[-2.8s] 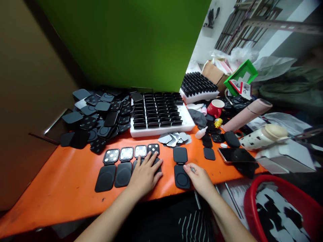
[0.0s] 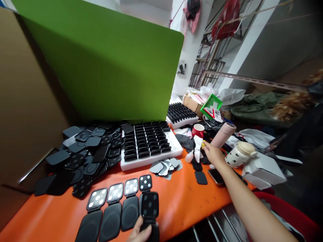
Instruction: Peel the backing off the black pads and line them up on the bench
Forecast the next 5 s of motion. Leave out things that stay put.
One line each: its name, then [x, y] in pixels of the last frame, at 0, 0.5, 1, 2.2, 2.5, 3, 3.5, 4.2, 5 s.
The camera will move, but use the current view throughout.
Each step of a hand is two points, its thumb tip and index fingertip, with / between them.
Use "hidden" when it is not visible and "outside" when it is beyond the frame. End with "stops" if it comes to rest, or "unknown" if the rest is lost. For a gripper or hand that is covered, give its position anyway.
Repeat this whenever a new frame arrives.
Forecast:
black hinged charging pad: hidden [151, 215] [153, 212] [156, 210] [158, 216] [158, 224] [161, 224] [159, 236] [157, 234]
thin metal scraping tool: hidden [159, 210] [157, 212] [161, 216] [161, 213] [162, 206] [169, 219] [170, 234] [171, 238]
right hand: [207, 147]/[206, 144] [164, 203]/[161, 211] [152, 220]/[158, 220] [156, 223]/[160, 227] [158, 211]/[157, 221] [165, 204]/[164, 219] [161, 216]/[166, 228] [164, 215]/[165, 233] [164, 219]/[162, 230]

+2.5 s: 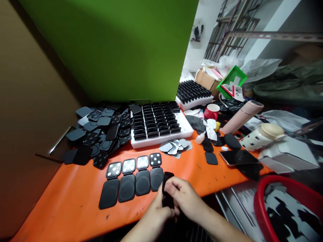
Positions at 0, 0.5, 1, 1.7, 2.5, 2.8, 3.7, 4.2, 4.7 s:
black hinged charging pad: [167, 190] [168, 195] [167, 198] [163, 214] [162, 208] [161, 211] [174, 184] [169, 177] [166, 176]
thin metal scraping tool: [170, 187] [171, 182] [178, 193] [179, 206] [179, 209] [182, 198] [186, 177] [181, 175] [177, 177]
left hand: [173, 211]/[174, 182] [171, 210]/[167, 181] [170, 212]/[171, 189] [160, 216]/[172, 195] [161, 214]/[170, 202] [163, 218]/[171, 206] [161, 187]/[161, 167] [160, 196]/[162, 174] [164, 193]/[164, 171]
right hand: [167, 186]/[166, 194] [174, 181]/[173, 193] [170, 190]/[175, 200] [173, 190]/[174, 204] [173, 193]/[171, 201] [174, 190]/[176, 204] [179, 176]/[184, 183] [177, 175]/[178, 177] [175, 176]/[172, 170]

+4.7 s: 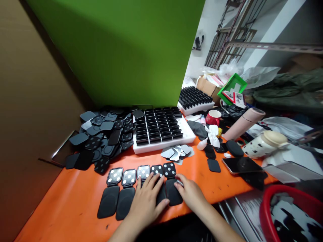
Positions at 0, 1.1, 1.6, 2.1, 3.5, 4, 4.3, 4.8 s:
black hinged charging pad: hidden hidden [122, 137] [152, 164] [169, 187] [164, 183] [165, 187] [167, 192]
thin metal scraping tool: [180, 183] [186, 180] [185, 182] [176, 182] [175, 198] [167, 189] [169, 193] [169, 195]
left hand: [166, 200]/[167, 177] [127, 147]/[129, 138] [119, 139]/[116, 136] [145, 156]/[142, 147] [173, 201]/[175, 183] [168, 197]/[163, 174] [172, 201]/[169, 178] [163, 218]/[165, 184]
right hand: [177, 183]/[175, 176] [183, 180]/[180, 175] [182, 181]/[179, 175] [172, 181]/[168, 175] [167, 192]/[170, 200] [169, 192]/[166, 194] [166, 195]/[169, 200] [173, 188]/[169, 194]

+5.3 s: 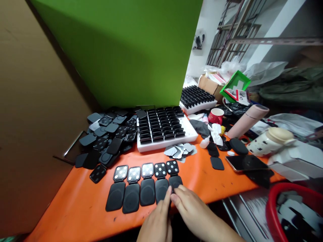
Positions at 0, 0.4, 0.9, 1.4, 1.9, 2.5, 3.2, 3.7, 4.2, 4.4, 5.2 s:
black hinged charging pad: [170, 199] [167, 198] [166, 194] [166, 197] [169, 199] [168, 194] [167, 205] [174, 197] [173, 199] [177, 196] [177, 190]
thin metal scraping tool: [171, 192] [171, 194] [172, 195] [174, 193] [176, 191] [175, 193] [173, 196] [177, 198] [179, 193] [181, 196] [188, 208]
left hand: [165, 220]/[170, 188] [163, 214]/[165, 186] [167, 208]/[165, 183] [169, 213]/[164, 182] [168, 219]/[169, 189] [167, 200]/[171, 184] [167, 199]/[170, 187] [174, 210]/[173, 185] [176, 194]/[180, 191] [177, 200]/[179, 187] [177, 194]/[179, 191]
right hand: [175, 195]/[173, 203] [169, 193]/[171, 200] [163, 197]/[170, 200] [171, 185]/[168, 190] [171, 191]/[173, 198] [174, 190]/[175, 202] [176, 192]/[172, 206] [175, 204]/[177, 208] [182, 189]/[179, 198] [182, 191]/[184, 204] [184, 195]/[181, 208]

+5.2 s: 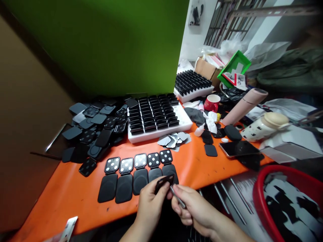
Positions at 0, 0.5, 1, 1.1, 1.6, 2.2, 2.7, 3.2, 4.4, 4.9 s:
black hinged charging pad: [165, 184] [177, 194] [185, 167] [183, 165] [186, 168] stops
thin metal scraping tool: [178, 198] [191, 193] [200, 189] [200, 188] [204, 199] hidden hidden hidden hidden hidden
flat silver metal blade: [69, 230] [69, 230] [69, 230] [69, 230] [69, 230] [69, 230] [69, 230] [69, 230] [157, 182] [155, 181]
left hand: [167, 184]/[170, 182] [173, 197]/[180, 186] [189, 170]/[187, 154] [193, 184]/[193, 166] [195, 190]/[192, 168] [167, 187]/[171, 177] [94, 190]/[90, 182] [65, 221]/[52, 228] [152, 175]/[158, 168] [145, 172]/[157, 168]
right hand: [175, 185]/[172, 198] [182, 179]/[184, 190] [189, 171]/[192, 175] [192, 171]/[193, 172] [211, 187]/[208, 192] [194, 196]/[186, 187] [152, 213]/[146, 211] [158, 212]/[150, 214] [169, 186]/[166, 197] [171, 200]/[163, 188]

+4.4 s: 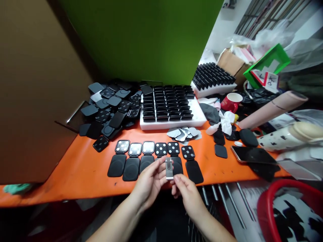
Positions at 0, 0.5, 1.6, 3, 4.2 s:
flat silver metal blade: [169, 169] [167, 168] [170, 168] [173, 177] [171, 178]
left hand: [161, 162]/[167, 157] [155, 158]/[166, 156] [157, 160]/[169, 157] [171, 174]/[173, 173] [169, 174]/[173, 167]
right hand: [176, 176]/[171, 185] [176, 189]/[169, 176] [180, 177]/[176, 171] [177, 176]/[169, 188] [174, 180]/[170, 192]

